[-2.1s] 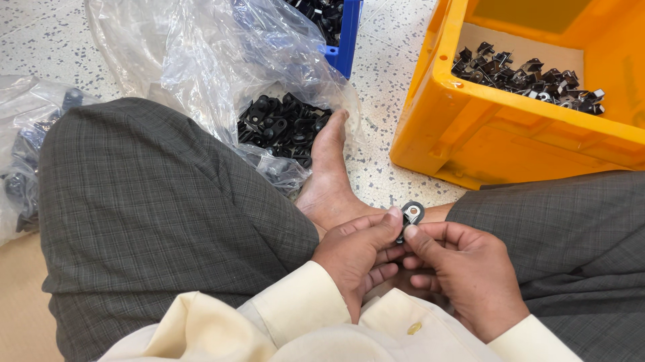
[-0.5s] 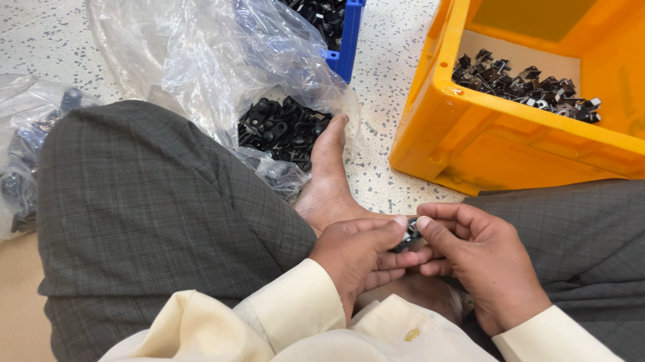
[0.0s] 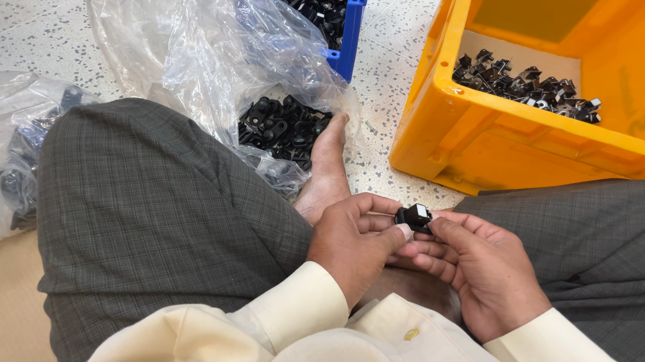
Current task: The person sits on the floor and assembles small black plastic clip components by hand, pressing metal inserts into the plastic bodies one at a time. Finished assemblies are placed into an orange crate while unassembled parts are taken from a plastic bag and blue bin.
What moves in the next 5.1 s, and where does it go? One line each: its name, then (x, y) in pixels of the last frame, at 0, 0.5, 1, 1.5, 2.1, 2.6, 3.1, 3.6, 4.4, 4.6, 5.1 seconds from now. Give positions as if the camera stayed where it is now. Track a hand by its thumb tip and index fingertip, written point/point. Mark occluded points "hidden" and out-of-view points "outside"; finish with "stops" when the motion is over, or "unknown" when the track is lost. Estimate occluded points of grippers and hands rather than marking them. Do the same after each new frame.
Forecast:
black and silver clip assembly: (414, 218) (400, 219) hidden hidden hidden hidden hidden hidden hidden hidden hidden
black oval plastic clip body: hidden hidden hidden hidden (348, 135) (387, 182) (382, 232) (389, 225) (392, 219) (393, 217) (395, 213)
metal clip insert with white tip: hidden hidden hidden hidden (527, 46) (521, 204) (503, 205) (492, 210) (405, 240) (408, 231) (403, 212)
left hand: (406, 230)/(403, 213) (356, 205)/(359, 193) (290, 147)/(295, 144) (283, 142)/(284, 139) (339, 132)/(343, 127) (366, 186)/(367, 152) (373, 225)/(375, 207) (377, 221)/(369, 208) (388, 217)/(390, 220) (390, 231)/(390, 225) (400, 229)/(404, 199)
right hand: (444, 220)/(428, 224) (426, 203)/(421, 210) (477, 21)/(477, 18) (478, 84)/(487, 69) (500, 64)/(489, 52) (544, 215)/(539, 198) (507, 219)/(520, 197) (492, 223)/(500, 201) (403, 243)/(411, 221) (404, 238)/(410, 221) (420, 217)/(416, 211)

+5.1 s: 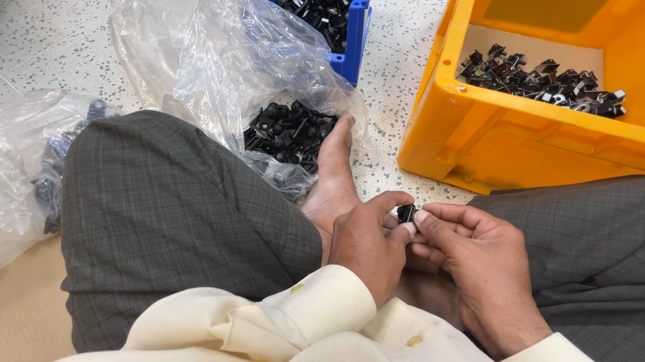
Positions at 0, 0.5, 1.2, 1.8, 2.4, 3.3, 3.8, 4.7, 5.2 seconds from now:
black oval plastic clip body: (401, 214) (401, 219) (405, 228) (400, 238) (396, 239) (399, 241) (401, 242) (408, 241) (387, 232)
metal clip insert with white tip: (409, 213) (408, 218) (406, 222) (399, 232) (395, 236) (398, 234) (393, 234) (403, 234) (384, 227)
left hand: (406, 231)/(410, 200) (411, 241)/(395, 214) (413, 245)/(405, 213) (400, 254)/(395, 221) (394, 255)/(390, 224) (396, 254)/(393, 226) (394, 254)/(385, 225) (398, 253)/(393, 220) (390, 243)/(383, 213)
right hand: (427, 218)/(424, 212) (421, 219)/(421, 211) (425, 223)/(417, 234) (420, 232)/(411, 237) (413, 232)/(412, 242) (418, 246)/(405, 253) (424, 241)/(413, 248) (426, 232)/(404, 247) (406, 252)/(404, 242)

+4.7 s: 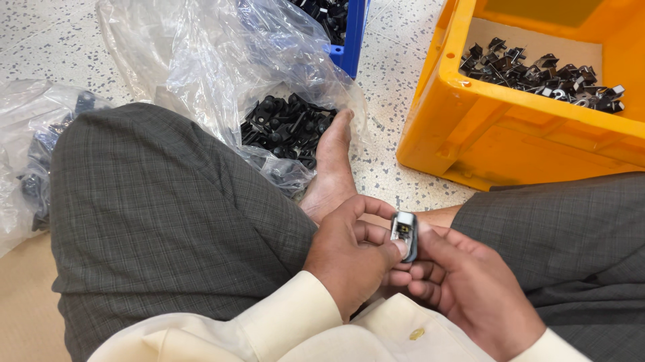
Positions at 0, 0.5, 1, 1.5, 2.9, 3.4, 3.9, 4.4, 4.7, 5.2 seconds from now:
black oval plastic clip body: (408, 237) (388, 227) (392, 225) (395, 220) (384, 216) (411, 222) (411, 225) (402, 234) (402, 231) (395, 234)
metal clip insert with white tip: (403, 230) (385, 223) (403, 243) (411, 233) (396, 214) (415, 218) (416, 220) (404, 231) (406, 232) (401, 233)
left hand: (399, 249)/(393, 216) (391, 239)/(383, 208) (410, 224)/(403, 222) (405, 218)/(402, 214) (386, 221)/(375, 218) (397, 219)/(401, 225) (399, 223)/(398, 230) (399, 236)/(397, 241) (399, 239)/(396, 242) (398, 242)/(385, 245)
right hand: (426, 228)/(404, 242) (406, 248)/(404, 237) (424, 241)/(412, 242) (430, 234)/(420, 232) (464, 214)/(452, 219) (421, 233)/(413, 239) (427, 233)/(418, 235) (424, 224)/(411, 243) (421, 230)/(415, 244) (417, 226)/(416, 236)

